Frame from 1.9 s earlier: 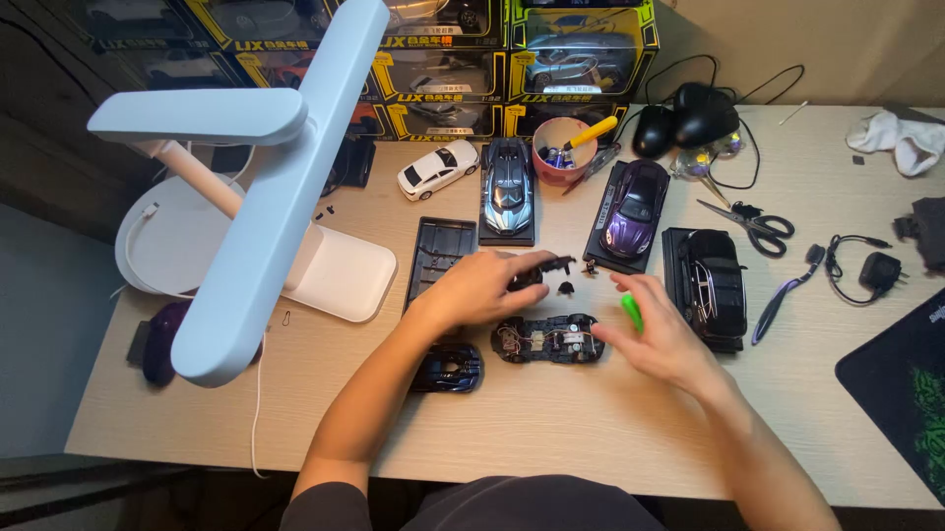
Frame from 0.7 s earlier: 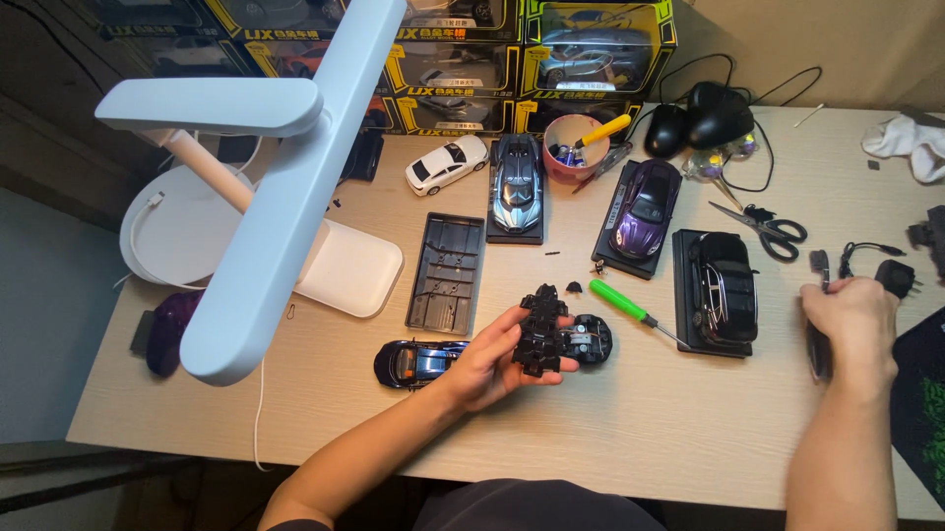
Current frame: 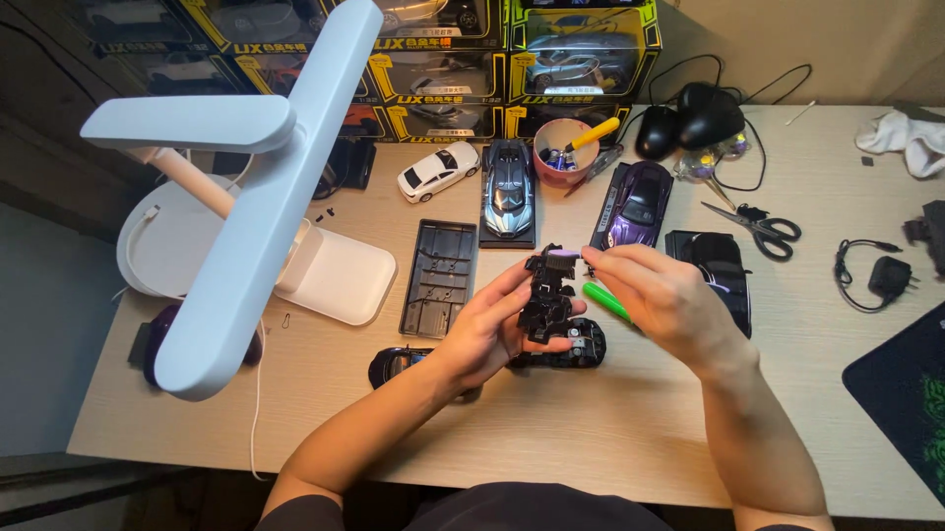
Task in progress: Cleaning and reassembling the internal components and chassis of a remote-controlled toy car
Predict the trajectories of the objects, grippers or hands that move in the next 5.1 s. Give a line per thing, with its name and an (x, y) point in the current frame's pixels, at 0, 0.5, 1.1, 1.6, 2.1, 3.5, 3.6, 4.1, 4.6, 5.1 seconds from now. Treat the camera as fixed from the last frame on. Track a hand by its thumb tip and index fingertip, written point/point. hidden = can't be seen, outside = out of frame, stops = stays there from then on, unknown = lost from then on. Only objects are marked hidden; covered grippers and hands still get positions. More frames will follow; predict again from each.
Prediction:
purple toothbrush: (617, 265) (607, 287) (592, 289) (595, 293) (603, 280) (593, 297) (596, 292) (600, 276) (592, 287) (600, 273)
right hand: (602, 268)/(585, 263) (596, 286)/(576, 288) (581, 293)/(571, 301) (583, 299)/(576, 307) (592, 285)/(577, 286) (580, 303)/(570, 311) (585, 296)/(574, 302) (597, 281)/(575, 269) (588, 290)/(572, 291) (600, 280)/(578, 281)

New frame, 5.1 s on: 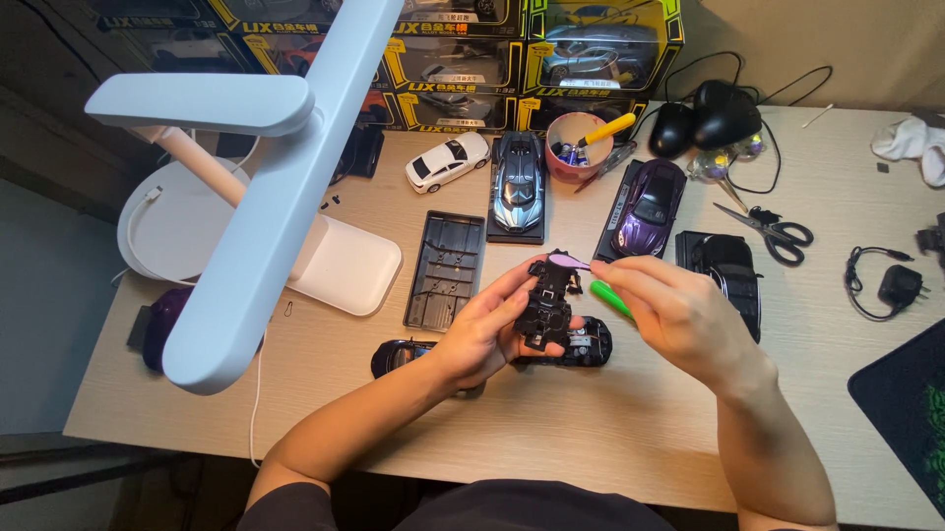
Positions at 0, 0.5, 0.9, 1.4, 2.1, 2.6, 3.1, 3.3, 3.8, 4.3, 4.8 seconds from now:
purple toothbrush: (620, 276) (615, 286) (607, 300) (619, 290) (615, 295) (612, 300) (609, 300) (610, 294) (617, 286) (611, 294) (608, 304)
right hand: (616, 282)/(594, 282) (606, 295)/(594, 294) (598, 303)/(582, 309) (607, 295)/(595, 300) (608, 298)/(596, 304) (604, 303)/(590, 307) (600, 306)/(586, 310) (606, 302)/(592, 306) (610, 292)/(595, 297) (608, 300)/(594, 305) (604, 308)/(588, 314)

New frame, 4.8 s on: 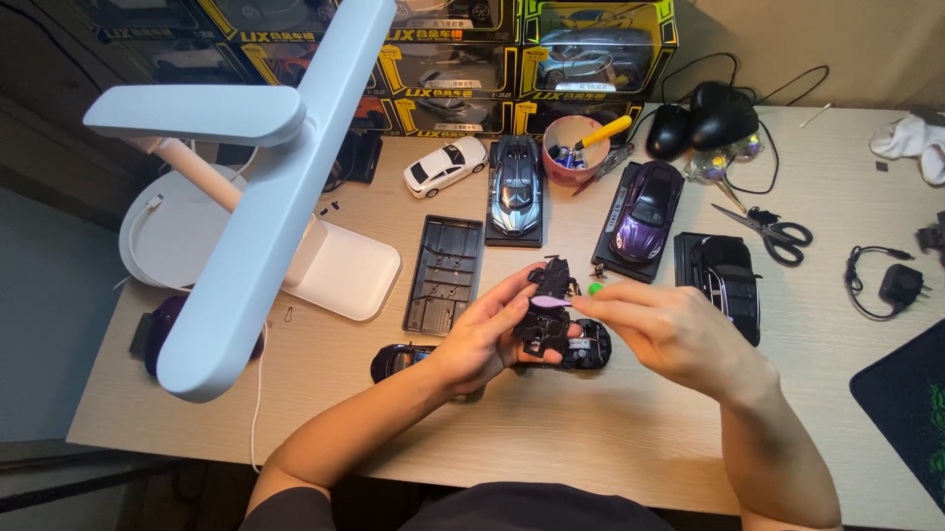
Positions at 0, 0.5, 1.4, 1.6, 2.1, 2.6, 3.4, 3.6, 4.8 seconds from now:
purple toothbrush: (604, 307) (616, 288) (637, 274) (634, 277) (597, 285) (592, 287) (590, 284) (591, 285) (587, 311)
black toy car interior piece: (545, 310) (545, 309) (536, 289) (544, 289) (520, 291) (518, 290) (518, 291) (518, 292) (517, 300)
left hand: (529, 301)/(551, 267) (528, 301)/(551, 265) (520, 296)/(533, 257) (537, 325)/(540, 269) (542, 322)/(524, 284) (542, 316)/(522, 287) (546, 318)/(523, 292) (544, 319)/(523, 294) (472, 253)/(543, 288)
right hand: (600, 311)/(584, 317) (608, 294)/(592, 295) (631, 289)/(616, 265) (633, 293)/(612, 265) (600, 305)/(578, 285) (591, 307)/(569, 294) (587, 304)/(569, 292) (589, 303)/(572, 294) (592, 320)/(572, 320)

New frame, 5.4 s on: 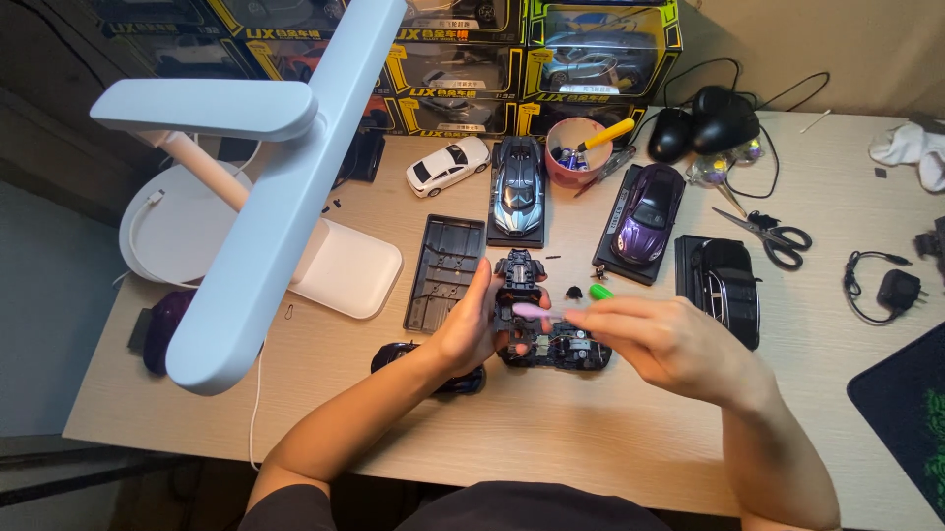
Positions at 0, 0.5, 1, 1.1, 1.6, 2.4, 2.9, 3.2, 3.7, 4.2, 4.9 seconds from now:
purple toothbrush: (588, 317) (585, 332) (586, 343) (590, 337) (606, 323) (592, 350) (597, 347) (624, 298) (604, 302) (605, 289) (601, 301)
black toy car interior piece: (517, 295) (521, 295) (519, 295) (520, 295) (520, 299) (527, 300) (532, 302) (529, 291) (551, 317) (541, 319) (516, 295)
left hand: (483, 261)/(541, 278) (490, 270)/(542, 291) (494, 275)/(545, 289) (495, 275)/(546, 286) (511, 277)/(525, 282) (515, 285)/(524, 294) (521, 292)/(519, 302) (519, 280)/(521, 277) (532, 319)/(528, 257) (537, 318)/(544, 294) (503, 285)/(520, 274)
right hand: (593, 329)/(577, 332) (587, 344)/(571, 343) (590, 357)/(577, 356) (594, 352)/(580, 351) (622, 345)/(591, 320) (615, 359)/(577, 347) (627, 355)/(581, 342) (592, 331)/(600, 310) (580, 311)/(568, 282) (594, 311)/(604, 254) (605, 315)/(575, 304)

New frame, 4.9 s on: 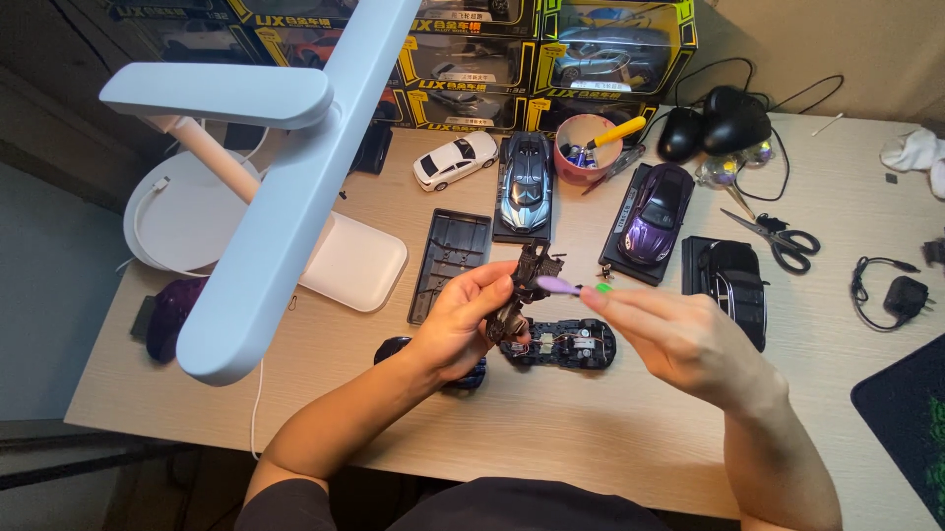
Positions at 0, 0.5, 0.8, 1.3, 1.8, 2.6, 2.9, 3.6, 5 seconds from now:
purple toothbrush: (608, 299) (610, 303) (607, 309) (609, 304) (619, 291) (621, 318) (622, 314) (621, 309) (640, 285)
black toy car interior piece: (521, 292) (522, 293) (524, 295) (526, 300) (525, 301) (525, 311) (522, 319) stops
left hand: (509, 281)/(526, 270) (510, 286)/(525, 272) (512, 288)/(527, 274) (525, 303)/(522, 270) (526, 299)/(529, 270) (520, 300)/(541, 282) (524, 305)/(545, 293) (519, 309)/(540, 297) (526, 311)/(548, 293)
right hand: (612, 313)/(582, 301) (619, 309)/(592, 301) (611, 316)/(584, 309) (628, 313)/(589, 303) (625, 305)/(593, 295) (621, 340)/(599, 303) (623, 338)/(599, 301) (617, 326)/(594, 296) (641, 307)/(627, 266)

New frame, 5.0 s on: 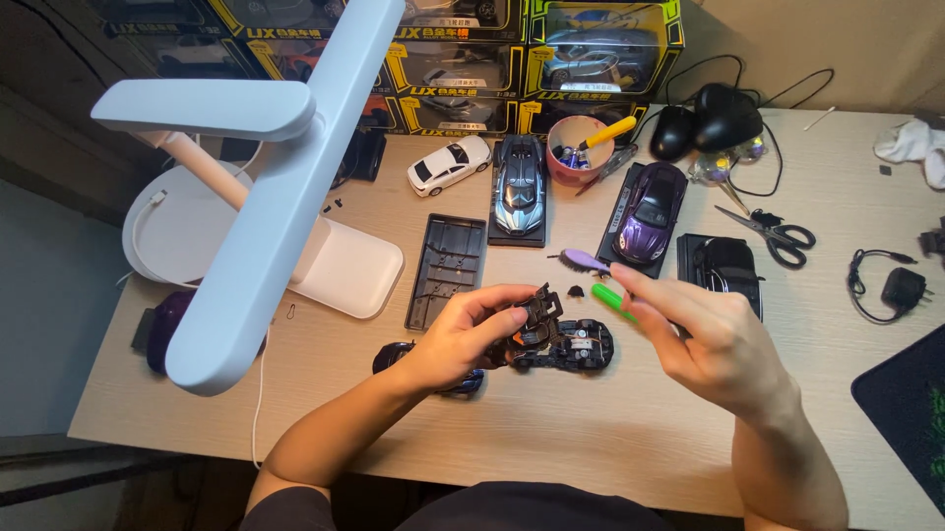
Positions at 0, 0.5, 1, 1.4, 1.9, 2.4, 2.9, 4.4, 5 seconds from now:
purple toothbrush: (632, 286) (648, 287) (630, 304) (612, 327) (627, 305) (695, 275) (691, 275) (667, 282) (620, 296)
black toy car interior piece: (524, 324) (530, 312) (527, 297) (524, 305) (529, 305) (517, 301) (522, 302) hidden hidden
toy car chassis with wheels and wires: (560, 347) (560, 347) (560, 347) (560, 347) (560, 347) (560, 347) (560, 347) (538, 312) (533, 307)
left hand: (522, 314)/(543, 296) (533, 322)/(542, 288) (513, 319)/(527, 306) (511, 334)/(519, 329) (535, 317)/(520, 304) (520, 292)/(515, 282) (541, 306)/(515, 281) (560, 316)/(549, 299) (524, 319)/(541, 288)
right hand: (634, 308)/(619, 267) (658, 308)/(643, 272) (634, 326)/(616, 292) (626, 355)/(595, 322) (640, 331)/(604, 293) (697, 306)/(687, 256) (693, 301)/(680, 253) (668, 310)/(657, 256) (622, 318)/(588, 280)

